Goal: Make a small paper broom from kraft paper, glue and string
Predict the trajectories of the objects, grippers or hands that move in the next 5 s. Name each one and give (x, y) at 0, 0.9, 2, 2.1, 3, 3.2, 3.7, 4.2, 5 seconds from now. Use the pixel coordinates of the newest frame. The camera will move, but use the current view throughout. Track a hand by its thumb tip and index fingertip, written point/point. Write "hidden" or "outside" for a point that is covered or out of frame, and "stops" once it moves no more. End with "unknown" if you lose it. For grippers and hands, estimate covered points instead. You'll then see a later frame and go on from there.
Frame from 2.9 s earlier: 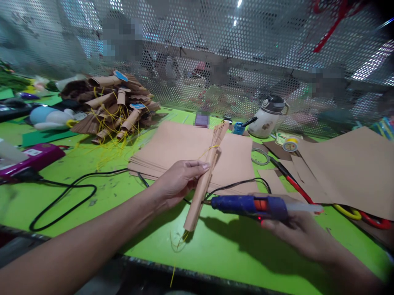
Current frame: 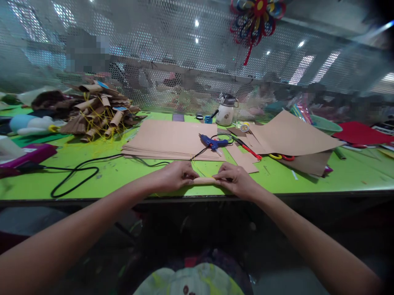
left hand: (195, 183)/(201, 185) (191, 183)/(196, 183) (171, 185)/(179, 182) stops

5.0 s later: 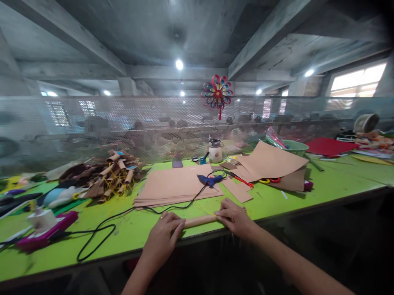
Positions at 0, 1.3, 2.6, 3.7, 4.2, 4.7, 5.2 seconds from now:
kraft paper broom with yellow string: (212, 218) (212, 218) (212, 218) (212, 218) (212, 218) (215, 211) (200, 198)
left hand: (185, 223)/(187, 224) (184, 224)/(187, 223) (185, 224)/(188, 222) (184, 223)/(187, 224) (188, 221)/(187, 227) (200, 218)/(198, 220) (198, 209)/(199, 212)
right hand: (217, 216)/(216, 220) (217, 216)/(217, 221) (217, 216)/(217, 221) (217, 216)/(218, 221) (217, 216)/(217, 221) (223, 206)/(217, 201) (225, 212)/(222, 217)

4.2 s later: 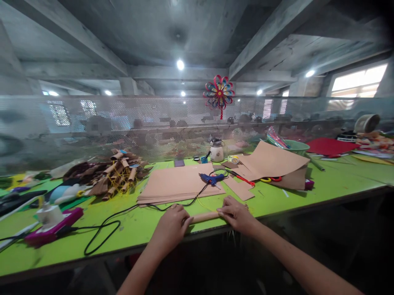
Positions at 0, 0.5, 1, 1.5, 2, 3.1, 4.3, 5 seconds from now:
kraft paper broom with yellow string: (214, 216) (217, 209) (203, 196) (204, 211) (206, 216) (207, 208) (202, 217) (196, 217)
left hand: (191, 218)/(190, 224) (202, 215)/(201, 217) (202, 206)/(202, 209) (201, 220)/(209, 217) (203, 229)/(207, 226) (201, 238)/(203, 227) (191, 244)/(192, 230) (186, 244)/(184, 231)
right hand: (220, 213)/(219, 218) (225, 204)/(220, 198) (228, 208)/(225, 214) (214, 199)/(210, 203) (216, 195)/(215, 197) (229, 180)/(231, 181) (259, 193)/(249, 187) (240, 160)/(243, 166)

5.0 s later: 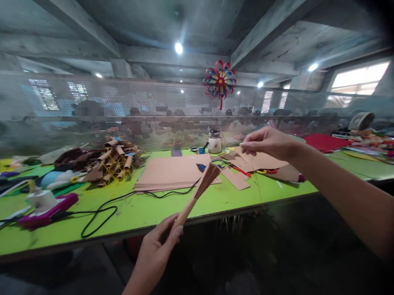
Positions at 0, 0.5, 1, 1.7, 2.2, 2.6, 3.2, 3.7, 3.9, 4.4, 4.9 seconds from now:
kraft paper broom with yellow string: (192, 203) (179, 189) (173, 195) (173, 184) (179, 184) (171, 184) (188, 200) (197, 207) (195, 208) (200, 211) (199, 210)
kraft paper strip: (235, 179) (235, 179) (235, 179) (235, 179) (235, 179) (235, 179) (232, 176) (230, 178) (205, 193) (191, 204) (195, 204)
left hand: (182, 228)/(181, 216) (180, 215)/(177, 206) (171, 207)/(183, 200) (177, 202)/(183, 201) (190, 202)/(185, 196) (182, 201)/(184, 198) (198, 217)/(200, 223) (206, 219)/(208, 235) (206, 221)/(205, 235) (209, 219)/(205, 231) (209, 219)/(204, 231)
right hand: (240, 148)/(242, 155) (182, 278)/(171, 272) outside (176, 210)/(167, 207) (169, 237)/(165, 240) (209, 228)/(206, 225) (242, 183)/(241, 186) (251, 191)/(241, 183) (223, 197)/(211, 195) (215, 196)/(208, 200) (221, 205)/(211, 207)

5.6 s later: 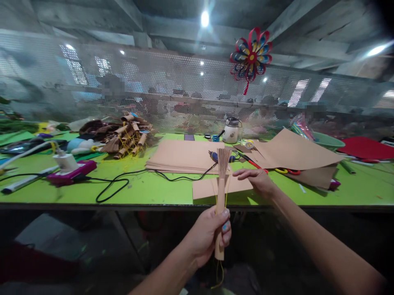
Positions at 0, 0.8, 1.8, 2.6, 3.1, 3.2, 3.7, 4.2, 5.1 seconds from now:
kraft paper broom with yellow string: (221, 199) (212, 201) (215, 193) (216, 196) (215, 197) (215, 196) (206, 188) (201, 179) (225, 186)
kraft paper strip: (222, 186) (202, 188) (222, 182) (210, 187) (206, 196) stops
left hand: (231, 210)/(224, 219) (226, 204)/(223, 218) (223, 204)/(217, 214) (228, 206)/(223, 216) (228, 204)/(222, 216) (228, 203)/(222, 216) (223, 194)/(218, 205) (221, 191)/(220, 199) (244, 209)/(242, 201)
right hand: (242, 180)/(238, 181) (221, 171)/(215, 167) (239, 183)/(239, 181) (226, 178)/(227, 174) (226, 181)/(227, 179) (226, 182)/(227, 180) (222, 176)/(220, 179) (223, 217)/(217, 201) (229, 220)/(222, 204)

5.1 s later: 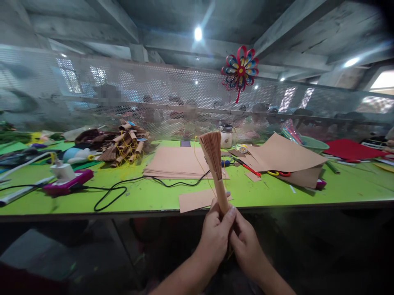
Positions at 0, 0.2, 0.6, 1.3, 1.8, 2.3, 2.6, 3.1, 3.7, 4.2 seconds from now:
kraft paper broom with yellow string: (220, 188) (223, 186) (237, 187) (233, 173) (194, 196) stops
kraft paper strip: (202, 200) (202, 200) (206, 198) (203, 190) (206, 185) stops
left hand: (238, 209)/(236, 202) (241, 208)/(239, 202) (193, 211)/(196, 197) (194, 215)/(198, 214) (220, 222)/(225, 213) (206, 209)/(212, 208) (208, 206)/(213, 203) stops
right hand: (225, 220)/(218, 207) (228, 218)/(220, 214) (247, 216)/(244, 221) (248, 194)/(245, 198) (221, 201)/(228, 202) (220, 201)/(227, 202) (218, 200)/(224, 203) (225, 197)/(224, 199) (226, 199)/(220, 198) (227, 201)/(219, 196)

